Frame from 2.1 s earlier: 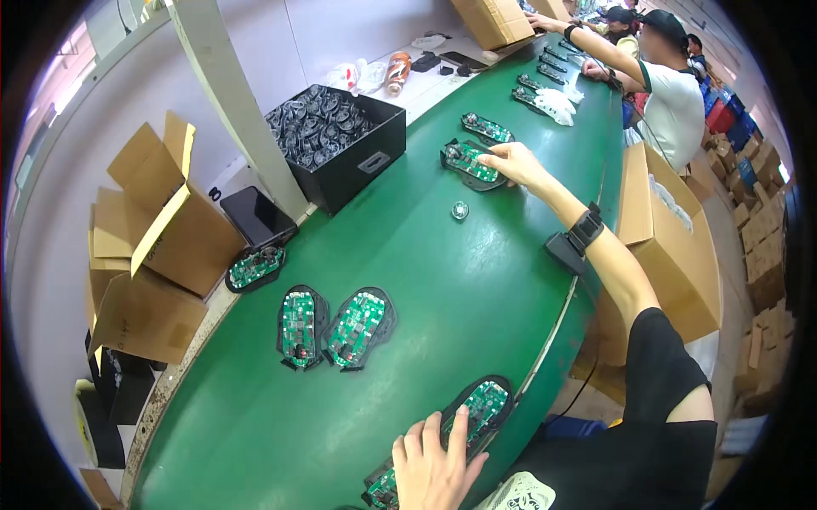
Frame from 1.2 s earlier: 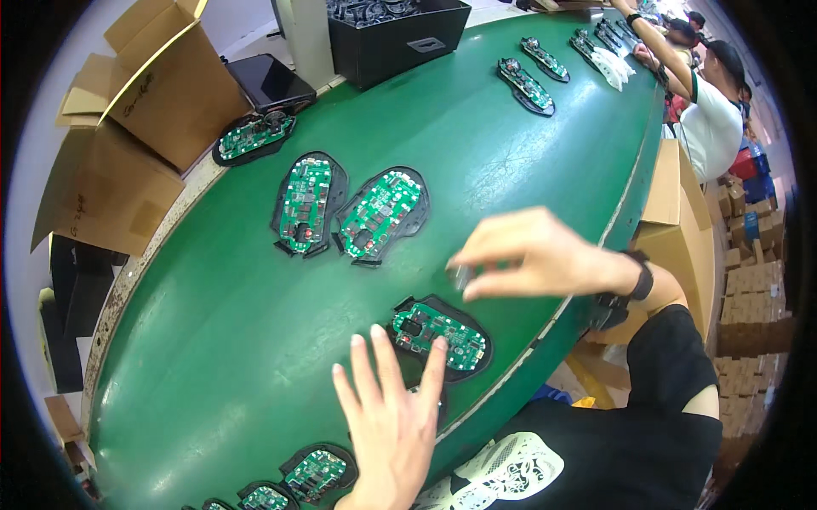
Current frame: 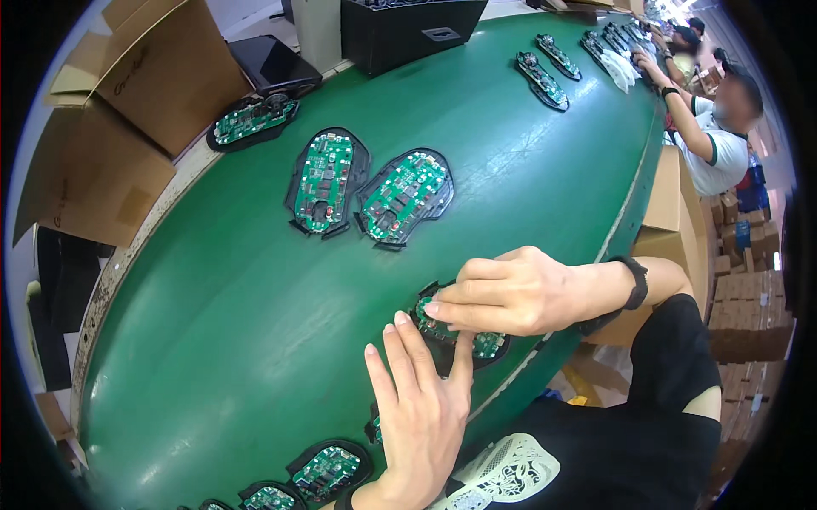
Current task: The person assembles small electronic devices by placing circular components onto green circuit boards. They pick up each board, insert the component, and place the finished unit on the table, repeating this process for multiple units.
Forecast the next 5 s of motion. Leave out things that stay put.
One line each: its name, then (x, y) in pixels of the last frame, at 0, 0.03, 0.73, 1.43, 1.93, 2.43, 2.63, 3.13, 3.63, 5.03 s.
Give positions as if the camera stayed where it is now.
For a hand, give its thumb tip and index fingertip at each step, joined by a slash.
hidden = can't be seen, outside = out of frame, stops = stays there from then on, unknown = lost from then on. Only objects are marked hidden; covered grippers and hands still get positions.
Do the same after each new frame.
green circuit board in black mouse base: (457, 326) (456, 326) (446, 323) (424, 331) (419, 336) (418, 340) (419, 335) (427, 321) (412, 322) (410, 270)
round scroll wheel: hidden hidden hidden hidden (393, 366) (396, 367) (397, 360) (393, 347) (389, 333) hidden
left hand: (452, 383)/(457, 330) (452, 383)/(458, 330) (453, 374)/(447, 332) (411, 364)/(426, 337) (408, 399)/(424, 353) (407, 391)/(427, 345) (399, 380)/(427, 340) (400, 370)/(395, 303) (387, 367)/(352, 289) (400, 352)/(393, 298)
right hand: (461, 319)/(431, 303) (463, 320)/(432, 304) (471, 330)/(442, 309) (449, 334)/(417, 313) (466, 336)/(461, 326) (467, 342)/(460, 334) (473, 326)/(460, 319) (473, 298)/(450, 276) (431, 331)/(404, 312) (433, 287)/(395, 268)

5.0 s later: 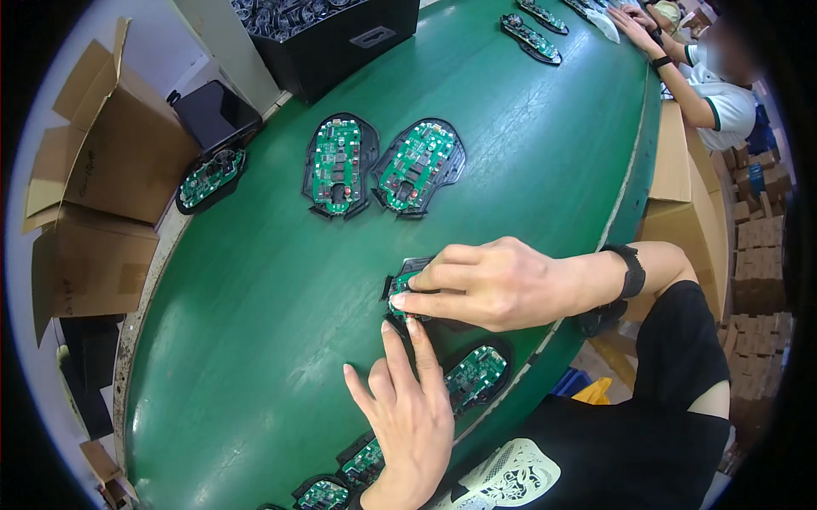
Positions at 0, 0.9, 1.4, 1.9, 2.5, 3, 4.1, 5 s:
green circuit board in black mouse base: (421, 293) (435, 286) (428, 300) (423, 291) (518, 102) (527, 76) stops
green circuit board in black mouse base: (340, 164) (340, 164) (340, 164) (340, 164) (340, 164) (315, 143) (178, 468) (178, 468)
green circuit board in black mouse base: (419, 166) (419, 166) (419, 166) (419, 166) (419, 166) (398, 152) (266, 423) (266, 423)
round scroll wheel: hidden hidden hidden hidden (494, 90) (476, 55) hidden hidden
handful of scroll wheels: hidden hidden hidden hidden hidden hidden (262, 21) outside
left hand: (426, 379)/(408, 326) (405, 336)/(393, 257) (400, 356)/(378, 274) (403, 345)/(367, 260) (335, 313)/(319, 235) (392, 216)/(403, 161) (255, 486)/(208, 467) (236, 481)/(192, 458)
right hand: (449, 309)/(403, 297) (490, 272)/(466, 245) (470, 285)/(442, 256) (467, 285)/(437, 246) (513, 132)/(528, 102) (553, 139)/(553, 108) (276, 51)/(256, 17) outside

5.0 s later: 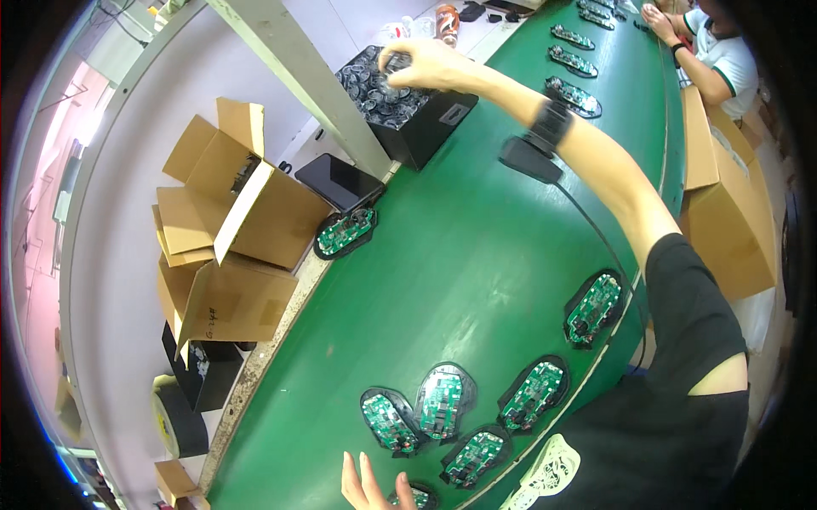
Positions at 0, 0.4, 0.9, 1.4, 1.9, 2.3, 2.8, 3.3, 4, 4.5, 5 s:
green circuit board in black mouse base: (594, 307) (594, 307) (594, 307) (594, 307) (597, 291) (536, 376) (528, 370) (532, 361) (537, 358) (538, 359) (544, 354)
green circuit board in black mouse base: (443, 400) (445, 397) (389, 380) stops
green circuit board in black mouse base: (532, 393) (532, 393) (532, 386) (452, 371) (457, 342) stops
handful of scroll wheels: (397, 62) (432, 315) (456, 268) stops
round scroll wheel: hidden hidden (457, 282) (465, 268) (579, 220) (536, 319) hidden hidden (519, 356) (522, 374) (529, 374)
left hand: (402, 477)/(363, 455) (481, 432)/(469, 394) (534, 416)/(530, 375) (441, 409)/(442, 366) (581, 331)/(581, 280) (517, 403)/(537, 359) (526, 411)/(539, 376) (535, 402)/(537, 369) (526, 396)/(540, 356) (530, 413)/(548, 367) (534, 404)/(550, 363)
right hand: (390, 85)/(382, 68) (437, 331)/(416, 308) (489, 271)/(448, 237) (477, 281)/(459, 270) (581, 230)/(571, 216) (546, 328)/(525, 309) (529, 376)/(512, 358) (553, 365)/(517, 348) (555, 341)/(533, 332) (573, 361)/(573, 351) (580, 358)/(578, 353)

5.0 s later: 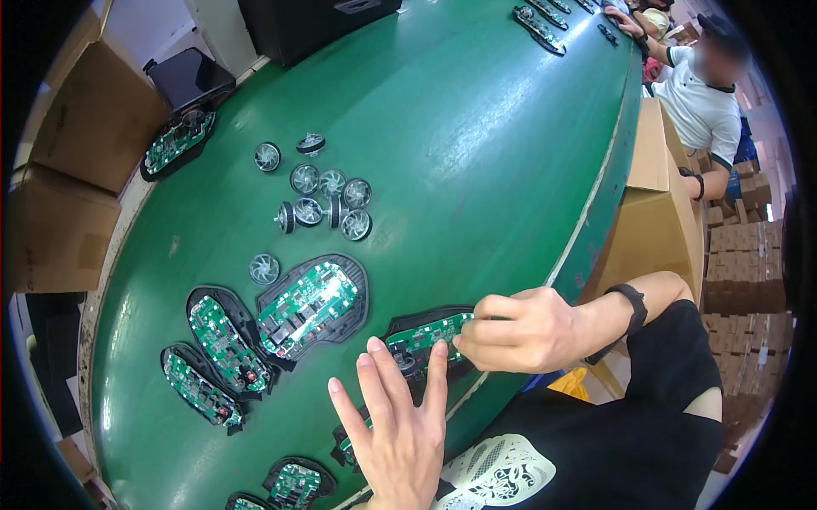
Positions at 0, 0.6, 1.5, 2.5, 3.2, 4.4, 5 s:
green circuit board in black mouse base: (429, 343) (452, 301) (466, 53) stops
green circuit board in black mouse base: (356, 441) (385, 437) (375, 411) (371, 412) (371, 414) (356, 419) (380, 405)
round scroll wheel: (356, 193) (356, 193) (362, 182) hidden hidden (338, 428) (360, 405)
left hand: (411, 395)/(435, 345) (400, 472)/(352, 417) (353, 463)/(374, 421) (374, 446)/(376, 410) (362, 442)/(374, 410) (350, 455)/(362, 420) (290, 480)/(271, 450)
right hand: (475, 347)/(474, 342) (495, 335)/(473, 291) (376, 198)/(356, 168) (384, 413)/(331, 405) (389, 407)/(336, 401) (414, 430)/(394, 414) (429, 404)/(409, 383)

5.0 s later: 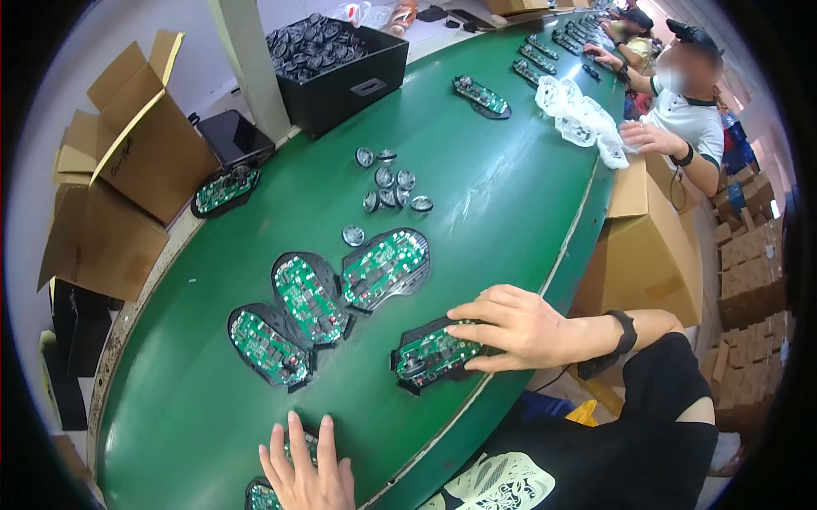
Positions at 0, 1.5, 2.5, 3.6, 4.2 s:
green circuit board in black mouse base: (309, 297) (309, 297) (309, 297) (216, 330) (223, 325)
green circuit board in black mouse base: (384, 268) (384, 268) (413, 374) (406, 389) (412, 383)
green circuit board in black mouse base: (437, 352) (414, 382) (450, 125) stops
round scroll wheel: (421, 204) (421, 204) (438, 215) (391, 374) hidden
left hand: (343, 462)/(330, 420) (386, 422)/(383, 368) (393, 407)/(413, 376) (252, 404)/(237, 367) (424, 428)/(418, 388)
right hand: (474, 360)/(457, 332) (460, 394)/(427, 376) (436, 218)/(424, 203) (421, 373)/(396, 350) (423, 379)/(385, 359)

